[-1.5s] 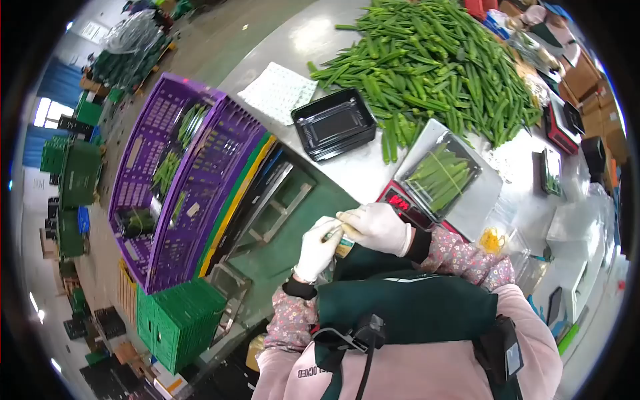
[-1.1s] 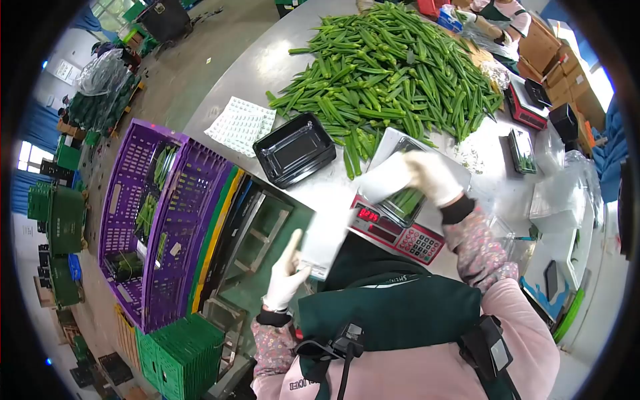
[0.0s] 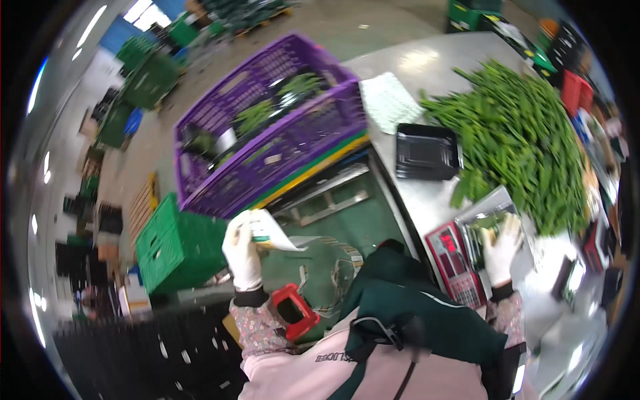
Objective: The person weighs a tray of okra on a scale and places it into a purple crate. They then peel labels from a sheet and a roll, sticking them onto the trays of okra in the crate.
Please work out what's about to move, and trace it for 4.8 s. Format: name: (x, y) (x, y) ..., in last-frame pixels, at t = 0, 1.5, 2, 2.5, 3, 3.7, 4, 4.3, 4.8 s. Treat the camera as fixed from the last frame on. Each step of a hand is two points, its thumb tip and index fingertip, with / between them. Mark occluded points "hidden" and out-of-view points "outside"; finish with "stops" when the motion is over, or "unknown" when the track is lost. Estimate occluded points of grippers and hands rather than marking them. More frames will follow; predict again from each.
long strip of product labels: (270, 232) (202, 228) (197, 194) (204, 186) (194, 200) (197, 182) (208, 185) (206, 201) (196, 179)
white, green and orange label: hidden hidden hidden (204, 126) (216, 138) (200, 136) stops
white, green and orange label: hidden hidden hidden hidden hidden hidden (195, 160) (240, 149) (234, 146)
left hand: (247, 224)/(250, 213) (196, 228)/(188, 222) (188, 196)/(187, 192) (201, 198)/(202, 199) (192, 203)/(191, 202) (188, 184)/(189, 182) (200, 185)/(203, 187) (207, 207)/(205, 202) (191, 181)/(191, 177)
right hand: (487, 231)/(510, 214) (212, 174)/(214, 166) (179, 173)/(185, 172) (207, 117)/(208, 119) (222, 135)/(220, 137) (183, 142)/(190, 148) (199, 150)/(201, 152) (240, 149)/(246, 140) (200, 142)/(205, 138)

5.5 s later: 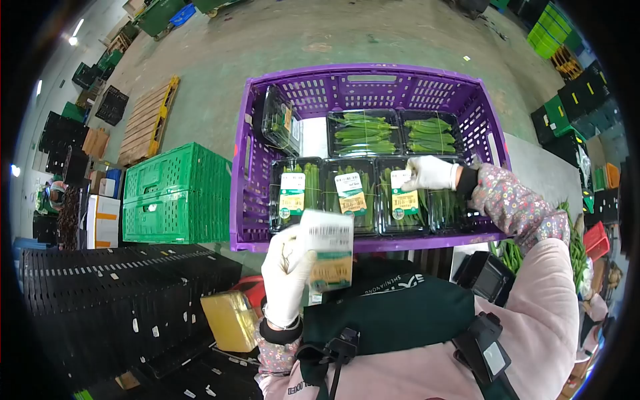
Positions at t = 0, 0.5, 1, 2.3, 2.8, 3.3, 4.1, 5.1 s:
long strip of product labels: (328, 251) (333, 244) (356, 244) (338, 250) (313, 256) (330, 251) (271, 257) (268, 239)
white, green and orange label: hidden hidden (420, 144) (455, 192) stops
white, green and orange label: hidden hidden hidden hidden hidden hidden (358, 108) (360, 122)
left hand: (311, 255)/(302, 231) (323, 234)/(326, 228) (346, 257)/(342, 248) (320, 236)/(321, 242) (307, 248)/(295, 220) (318, 238)/(320, 233) (258, 277)/(259, 277) (256, 257)/(243, 246)
right hand: (403, 188)/(410, 174) (363, 236)/(353, 192) (422, 134)/(423, 132) (335, 235)/(341, 225) (431, 125)/(441, 126) (366, 166)/(367, 151) (366, 108)/(373, 113) (275, 223)/(284, 214)

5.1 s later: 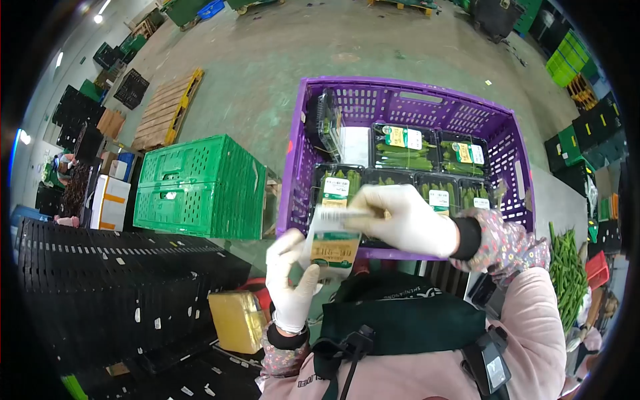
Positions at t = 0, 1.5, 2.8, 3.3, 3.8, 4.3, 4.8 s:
long strip of product labels: (334, 240) (375, 265) hidden hidden hidden hidden hidden
sheet of small green stickers: hidden (514, 225) (499, 244) (440, 245) (451, 254) (452, 255) (441, 256)
left hand: (314, 258)/(300, 246) (306, 254)/(309, 259) (460, 223)/(452, 173) (389, 215)/(367, 177) (412, 231)/(419, 179) (424, 251)/(437, 224) (414, 241)/(413, 238)
right hand: (352, 224)/(358, 216) (534, 228)/(531, 233) (534, 241)/(527, 239) (488, 218)/(484, 197) (484, 216)/(475, 211) (480, 239)/(474, 224) (469, 233)/(476, 204)

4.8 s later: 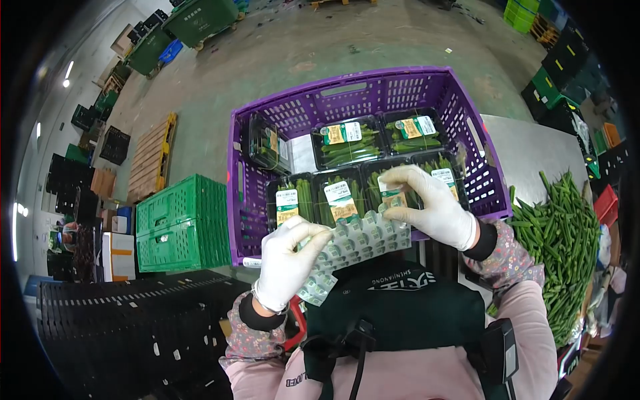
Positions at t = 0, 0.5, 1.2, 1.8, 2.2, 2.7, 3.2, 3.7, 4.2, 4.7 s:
sheet of small green stickers: (358, 245) (352, 252) (326, 248) (328, 245) (329, 246) (323, 245) (313, 249) (308, 254) (297, 265) (285, 257)
left hand: (325, 235)/(324, 233) (327, 236)/(326, 232) (298, 245)/(295, 239) (298, 249)/(295, 241) (300, 251)/(297, 242) (292, 254)/(288, 248) (285, 264)/(281, 258) (287, 268)/(284, 259) (279, 280)/(276, 272) (269, 262)/(261, 243)
right hand: (387, 214)/(388, 181) (383, 231)/(357, 219) (338, 120)/(342, 121) (402, 110)/(403, 105) (415, 116)/(410, 106) (306, 132)/(303, 126) (278, 138)/(278, 129) (282, 197)/(274, 200) (278, 221)/(274, 220) (291, 244)/(289, 236)

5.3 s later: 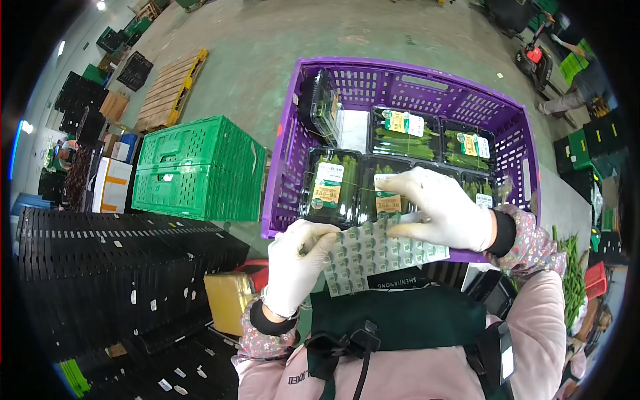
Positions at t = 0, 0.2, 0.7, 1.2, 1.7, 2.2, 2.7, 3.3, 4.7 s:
sheet of small green stickers: (380, 253) (380, 257) (381, 257) (397, 260) (409, 262) (425, 266) (430, 271) (467, 290) outside
left hand: (330, 239)/(333, 231) (337, 235)/(339, 228) (336, 236)/(338, 230) (347, 264)/(351, 254) (356, 266)/(360, 257) (373, 269)/(378, 259) (378, 275)/(379, 267) (423, 281)/(428, 274) (438, 392)/(443, 392)
right hand: (395, 223)/(385, 185) (383, 233)/(360, 208) (408, 241)/(382, 233) (373, 189)/(368, 190) (435, 198)/(432, 195) (459, 197)/(452, 191) (476, 218)/(468, 212) (526, 192)/(512, 191) (481, 380)/(483, 377)

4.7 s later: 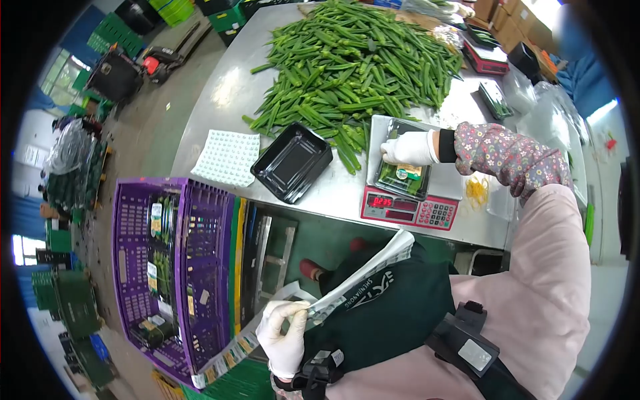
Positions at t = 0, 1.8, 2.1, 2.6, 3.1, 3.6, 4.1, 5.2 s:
black okra tray with clear lid: (406, 162) (106, 254) (140, 338) (148, 319) (139, 314) (148, 319) stops
sheet of small green stickers: (358, 277) (177, 358) (158, 357) (178, 337) (174, 347) (177, 360) (159, 362) (256, 364)
white, green and orange label: (409, 172) (98, 255) (132, 340) hidden hidden hidden hidden hidden
left hand: (307, 310)/(302, 306) (173, 376)/(167, 374) (152, 379)/(151, 375) (167, 342)/(169, 339) (169, 358)/(170, 354) (178, 373)/(176, 370) (168, 384)/(166, 381) (240, 374)/(242, 370)
right hand: (397, 161)/(391, 158) (121, 245)/(113, 239) (129, 319)/(138, 327) (134, 305)/(146, 313) (123, 315)/(131, 306) (136, 331)/(139, 312) (120, 338)/(127, 329) (236, 373)/(216, 374)

